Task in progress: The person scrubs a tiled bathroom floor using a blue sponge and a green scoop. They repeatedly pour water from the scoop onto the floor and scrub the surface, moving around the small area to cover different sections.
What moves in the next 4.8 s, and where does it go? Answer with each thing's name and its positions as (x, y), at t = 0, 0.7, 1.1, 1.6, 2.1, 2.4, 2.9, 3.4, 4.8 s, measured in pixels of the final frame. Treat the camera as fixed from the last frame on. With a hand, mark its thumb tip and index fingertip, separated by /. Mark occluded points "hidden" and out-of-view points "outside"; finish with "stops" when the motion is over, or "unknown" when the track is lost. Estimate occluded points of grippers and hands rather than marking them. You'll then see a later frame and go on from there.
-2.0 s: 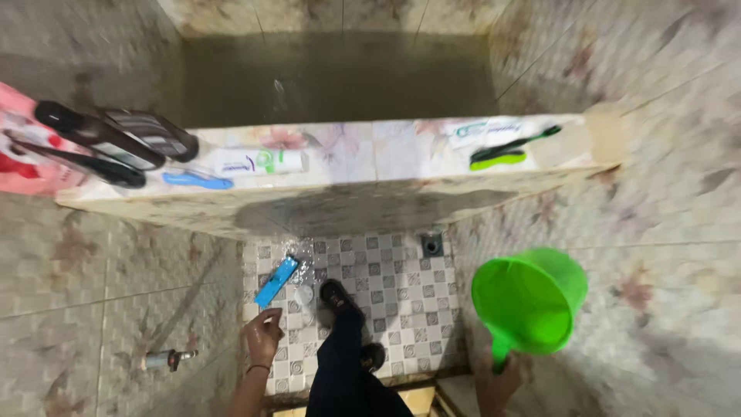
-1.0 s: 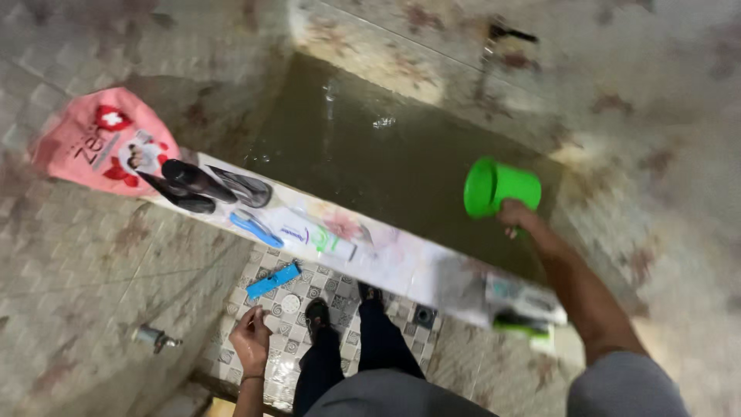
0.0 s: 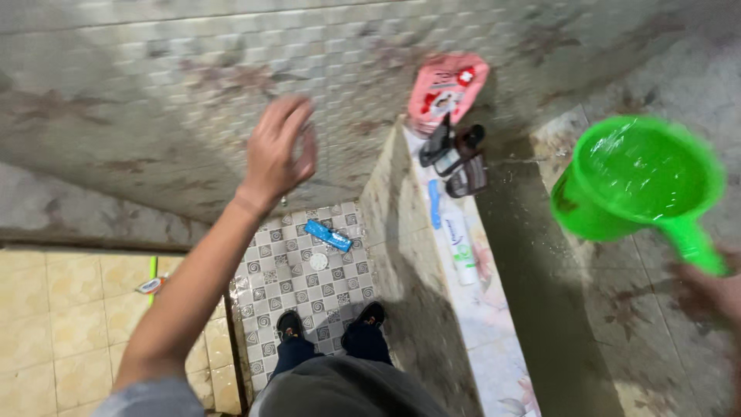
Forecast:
green plastic water scoop: (637, 183) (393, 104) (342, 105) (211, 149) (24, 186) (149, 195) (331, 333) (379, 316) (394, 373)
left hand: (305, 132)/(308, 107) (270, 117)/(296, 98) unknown
right hand: (670, 264)/(685, 262) (467, 82)/(492, 73) (365, 94)/(397, 90) (239, 119)/(274, 110) (52, 157)/(107, 150) (190, 235)/(214, 212) (325, 368)/(329, 369) (371, 338)/(371, 343) (356, 380)/(359, 383)

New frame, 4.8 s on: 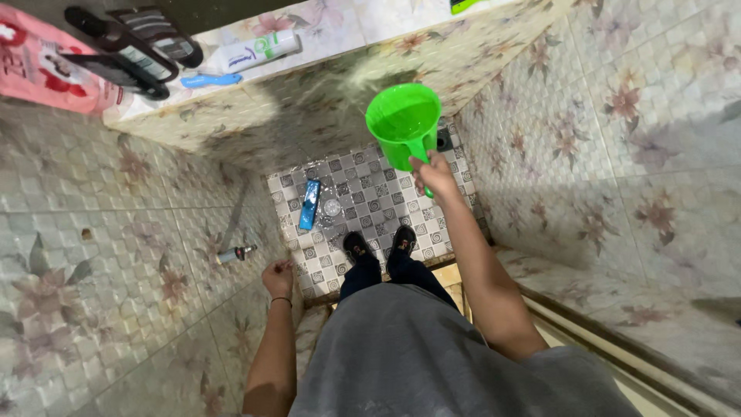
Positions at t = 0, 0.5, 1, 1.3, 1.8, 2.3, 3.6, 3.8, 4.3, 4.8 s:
green plastic water scoop: (404, 125) (467, 232) (461, 125) (477, 164) (491, 165) (524, 170) (475, 234) (515, 200) (495, 217) (537, 211)
left hand: (290, 254)/(288, 252) (296, 271)/(294, 273) (307, 254)/(306, 253) (322, 243)/(319, 241) (435, 171)/(433, 172) (396, 192)/(396, 194) (431, 217)/(429, 215) (468, 214)/(468, 212) (447, 218)/(448, 218) (464, 221)/(465, 219)
right hand: (411, 161)/(416, 159) (457, 230)/(456, 239) (461, 166)/(461, 165) (473, 190)/(471, 191) (489, 186)/(487, 183) (515, 188)/(512, 188) (486, 232)/(482, 234) (518, 223)/(512, 220) (506, 229)/(503, 226) (545, 238)/(539, 234)

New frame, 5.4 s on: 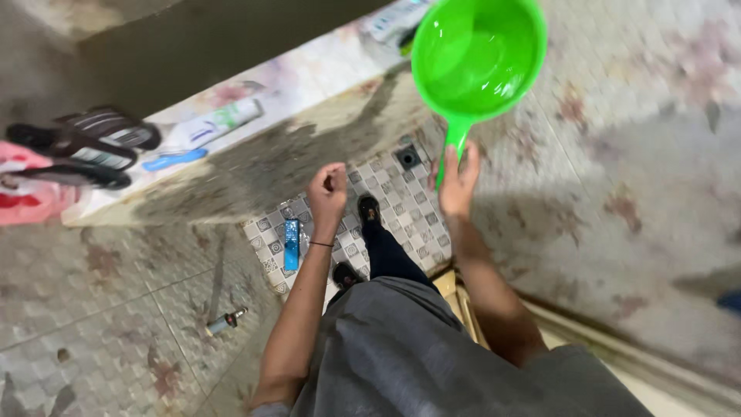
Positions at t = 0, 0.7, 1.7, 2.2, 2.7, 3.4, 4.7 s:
green plastic water scoop: (477, 58) (340, 16) outside outside outside (224, 22) outside
left hand: (345, 171)/(347, 167) (324, 78)/(319, 80) outside outside outside outside outside
right hand: (447, 144)/(445, 144) (325, 32)/(326, 31) outside outside outside (206, 6)/(228, 5) outside

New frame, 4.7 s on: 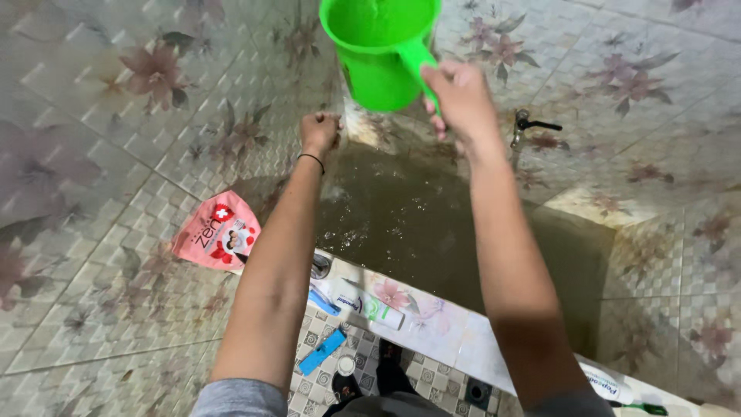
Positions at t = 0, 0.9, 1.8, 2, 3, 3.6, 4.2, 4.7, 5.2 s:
green plastic water scoop: (380, 46) (448, 247) (442, 257) (473, 131) (499, 130) (492, 285) (474, 218) (510, 270) (664, 94)
left hand: (335, 118)/(340, 122) (349, 146)/(351, 144) (408, 167)/(406, 170) (420, 158)/(416, 156) (418, 185)/(423, 175) (386, 182)/(387, 179) (437, 190)/(441, 189) (461, 221)/(468, 220) (471, 210)/(477, 211)
right hand: (427, 82)/(425, 97) (458, 224)/(458, 227) (459, 242)/(458, 251) (505, 165)/(498, 174) (527, 161)/(519, 169) (456, 253)/(457, 255) (490, 238)/(488, 245) (523, 270)/(523, 274) (671, 131)/(663, 135)

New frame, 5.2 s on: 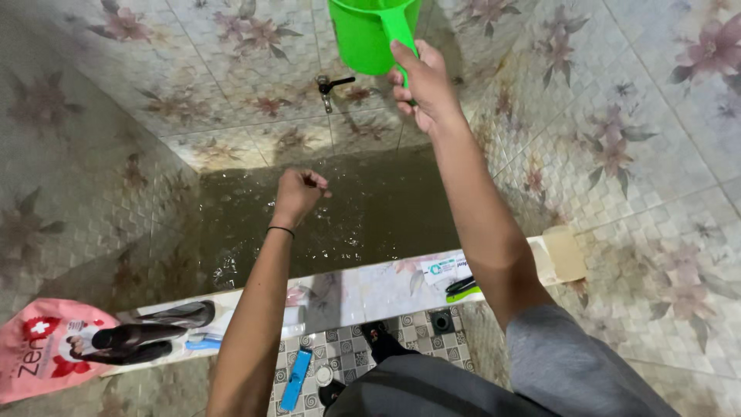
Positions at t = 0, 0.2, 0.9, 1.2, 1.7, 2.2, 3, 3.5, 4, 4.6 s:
green plastic water scoop: (375, 28) (388, 86) (426, 33) (431, 165) (461, 33) (434, 201) (390, 212) (459, 72) (467, 163) (496, 71)
left hand: (318, 189)/(322, 187) (324, 182)/(327, 182) (364, 175)/(365, 173) (357, 176)/(359, 176) (396, 177)/(397, 174) (375, 185)/(378, 185) (345, 222)/(349, 216) (394, 218)/(400, 214) (412, 220)/(417, 217) (408, 221)/(413, 218)
right hand: (396, 54)/(397, 59) (404, 107)/(405, 111) (459, 64)/(457, 72) (447, 151)/(444, 155) (500, 53)/(494, 58) (442, 186)/(445, 194) (398, 206)/(401, 212) (495, 91)/(488, 97) (485, 146)/(482, 146) (527, 87)/(516, 95)

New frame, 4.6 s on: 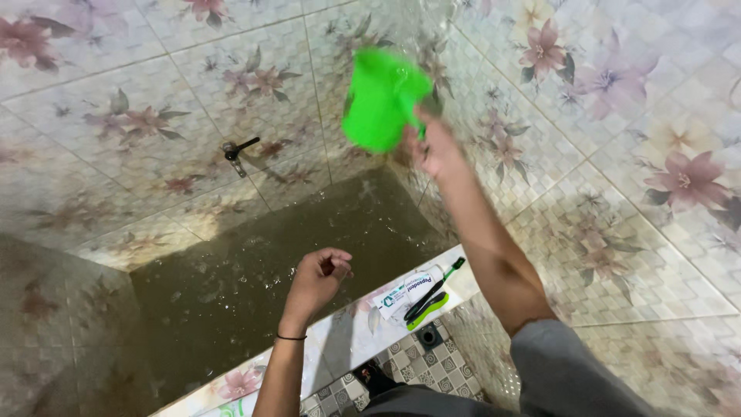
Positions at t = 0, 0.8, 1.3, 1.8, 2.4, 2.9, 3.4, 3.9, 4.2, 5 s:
green plastic water scoop: (383, 101) (340, 188) (374, 240) (327, 256) (351, 249) outside outside outside outside outside
left hand: (346, 265)/(350, 259) (339, 273)/(342, 269) (264, 334)/(264, 326) (284, 306)/(279, 294) (340, 307)/(317, 258) outside/(464, 408) outside outside outside outside
right hand: (415, 108)/(408, 117) (370, 172)/(371, 186) (353, 263)/(357, 260) (334, 245)/(342, 252) (389, 341)/(395, 316) outside outside outside outside outside

